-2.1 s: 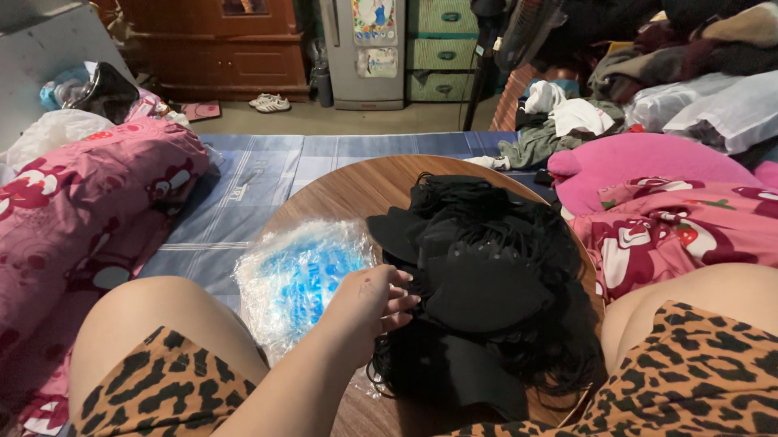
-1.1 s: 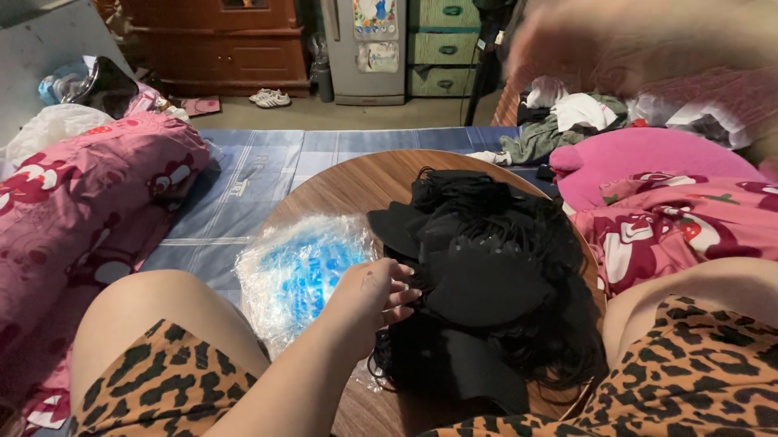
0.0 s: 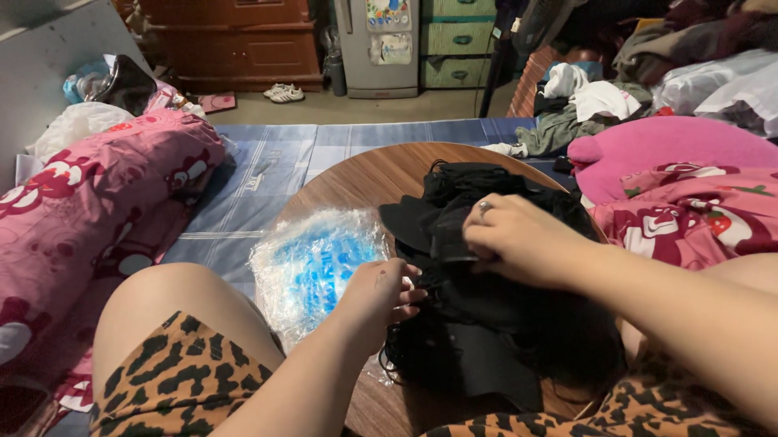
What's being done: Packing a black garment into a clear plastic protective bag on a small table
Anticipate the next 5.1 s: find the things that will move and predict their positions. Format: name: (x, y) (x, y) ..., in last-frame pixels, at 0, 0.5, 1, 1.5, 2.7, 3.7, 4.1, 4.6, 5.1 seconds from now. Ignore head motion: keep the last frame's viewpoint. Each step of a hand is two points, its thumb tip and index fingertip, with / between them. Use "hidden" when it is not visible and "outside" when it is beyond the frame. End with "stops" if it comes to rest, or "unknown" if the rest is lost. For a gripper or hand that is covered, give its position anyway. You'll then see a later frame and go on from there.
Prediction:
black fabric face mask: (492, 269) (516, 229) (456, 256) (428, 245) (387, 225) (396, 230) (415, 236) hidden hidden
black fabric face mask: hidden (500, 282) (500, 282) (500, 282) (500, 282) (506, 216) (474, 245) (452, 252) (449, 253)
left hand: (411, 269)/(417, 273) (406, 259)/(414, 265) (453, 250)/(477, 272) (416, 236)/(442, 252) (388, 221)/(392, 221) (385, 225)/(403, 223) (430, 243)/(440, 238) (395, 205)/(445, 226) (433, 234)/(462, 247)
right hand: (478, 273)/(490, 251) (527, 192)/(530, 190) (469, 222)/(469, 221) (501, 206)/(500, 209) (487, 299)/(477, 261) (522, 193)/(523, 185) (481, 195)/(482, 194) (472, 219)/(474, 211) (465, 228)/(463, 227)

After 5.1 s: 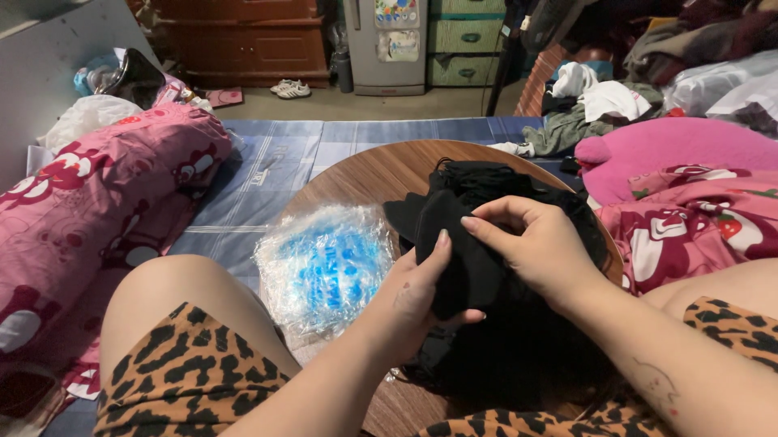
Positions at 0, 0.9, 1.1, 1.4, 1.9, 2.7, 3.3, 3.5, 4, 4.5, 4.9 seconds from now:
black fabric face mask: (459, 252) (464, 257) (463, 257) (460, 258) (413, 230) (378, 234) (385, 234) (389, 234) hidden hidden hidden
black fabric face mask: (513, 287) (513, 287) (513, 287) (513, 287) (513, 287) (513, 287) (492, 267) (492, 259) (479, 254) (468, 258) (468, 259)
left hand: (443, 233)/(471, 247) (447, 242)/(470, 255) (447, 242)/(470, 256) (443, 242)/(467, 262) (394, 217)/(414, 233) (356, 222)/(365, 232) (363, 223)/(372, 234) (368, 224)/(378, 237) (432, 240)/(440, 256) (422, 227)/(449, 248) (437, 241)/(448, 257)
right hand: (474, 227)/(472, 226) (473, 233)/(472, 229) (473, 228)/(476, 217) (467, 241)/(469, 218) (489, 232)/(487, 219) (495, 300)/(485, 256) (486, 246)/(513, 243) (489, 236)/(500, 226) (480, 211)/(491, 212) (463, 225)/(477, 244) (468, 229)/(480, 253)

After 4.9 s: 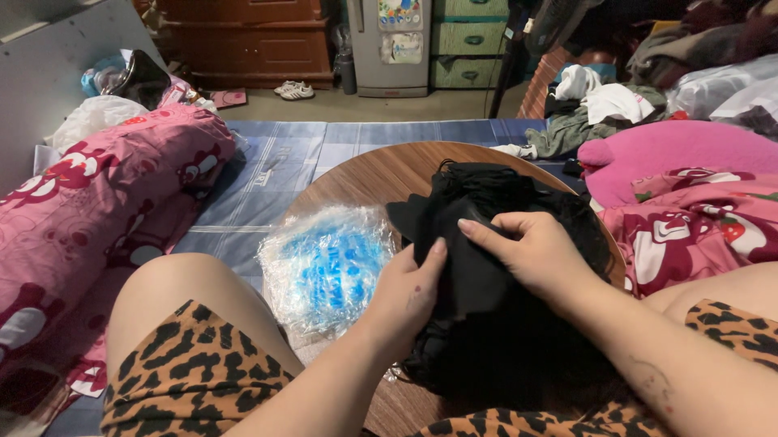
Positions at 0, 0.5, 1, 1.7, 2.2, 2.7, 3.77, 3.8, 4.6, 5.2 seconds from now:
black fabric face mask: (470, 257) (441, 242) (461, 249) (460, 245) (459, 245) (456, 247) (431, 239) (422, 232) (377, 226) (374, 228)
left hand: (439, 239)/(451, 256) (400, 224)/(412, 239) (430, 230)/(443, 248) (399, 209)/(443, 239) (429, 214)/(457, 243) (451, 235)/(457, 251) (408, 220)/(423, 247) (397, 217)/(417, 243) (355, 215)/(368, 231) (353, 211)/(360, 229)
right hand: (470, 227)/(483, 252) (481, 224)/(494, 215) (471, 242)/(482, 234) (480, 219)/(485, 210) (472, 227)/(476, 211) (468, 228)/(468, 200) (478, 252)/(472, 211) (481, 249)/(476, 216) (485, 291)/(471, 246) (488, 291)/(483, 239)

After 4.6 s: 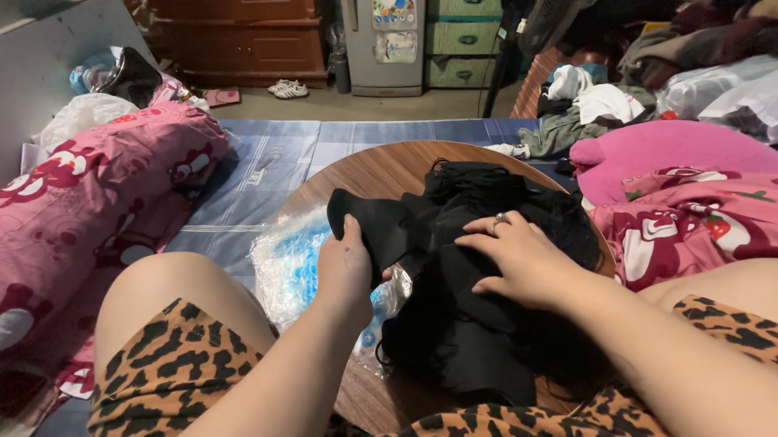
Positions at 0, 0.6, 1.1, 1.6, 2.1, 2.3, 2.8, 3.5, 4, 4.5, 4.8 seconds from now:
black fabric face mask: (370, 226) (367, 228) (373, 228) (395, 228) hidden hidden hidden hidden hidden hidden hidden
black fabric face mask: (492, 285) (492, 285) (499, 277) (483, 254) (457, 248) (457, 249) (453, 252) (444, 260) (444, 252) (407, 225) (362, 220)
left hand: (347, 214)/(360, 230) (346, 211)/(353, 229) (350, 212)/(357, 229) (376, 211)/(385, 231) (387, 206)/(437, 235) (396, 206)/(444, 238) (439, 239)/(455, 256) (456, 258)/(462, 287) (429, 228)/(442, 265) (377, 203)/(401, 235) (337, 202)/(365, 226)
right hand: (477, 291)/(464, 245) (481, 290)/(475, 239) (493, 285)/(490, 248) (478, 216)/(488, 213) (458, 228)/(481, 221) (452, 233)/(476, 229) (463, 223)/(480, 225) (450, 240)/(437, 221) (457, 242)/(452, 195) (472, 237)/(472, 235) (474, 281)/(468, 241)

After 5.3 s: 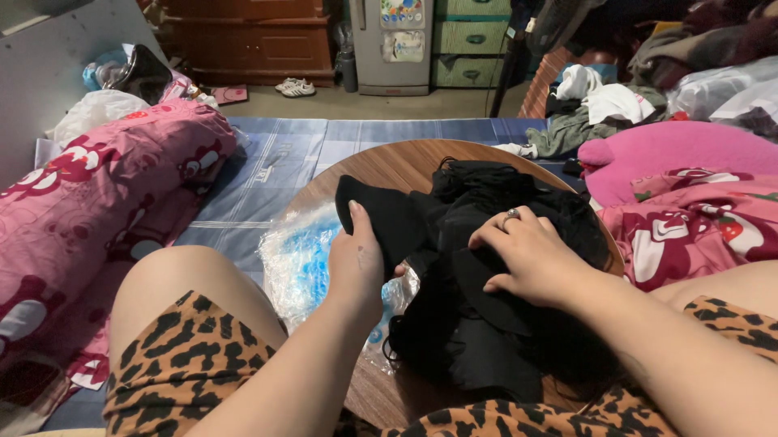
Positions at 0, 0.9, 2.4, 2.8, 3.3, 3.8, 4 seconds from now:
black fabric face mask: (381, 218) (380, 221) (407, 228) (416, 235) hidden hidden hidden
black fabric face mask: (501, 285) (505, 277) (459, 241) (476, 235) (459, 247) stops
left hand: (350, 202)/(367, 225) (351, 201)/(374, 225) (426, 217)/(425, 240) (419, 210)/(432, 247) (399, 195)/(437, 236) (463, 231)/(461, 253) (466, 239)/(461, 258)
right hand: (490, 290)/(481, 247) (497, 275)/(497, 261) (474, 234)/(467, 205) (498, 201)/(507, 191) (475, 221)/(475, 201) (468, 224)/(466, 204) (470, 227)/(468, 207)

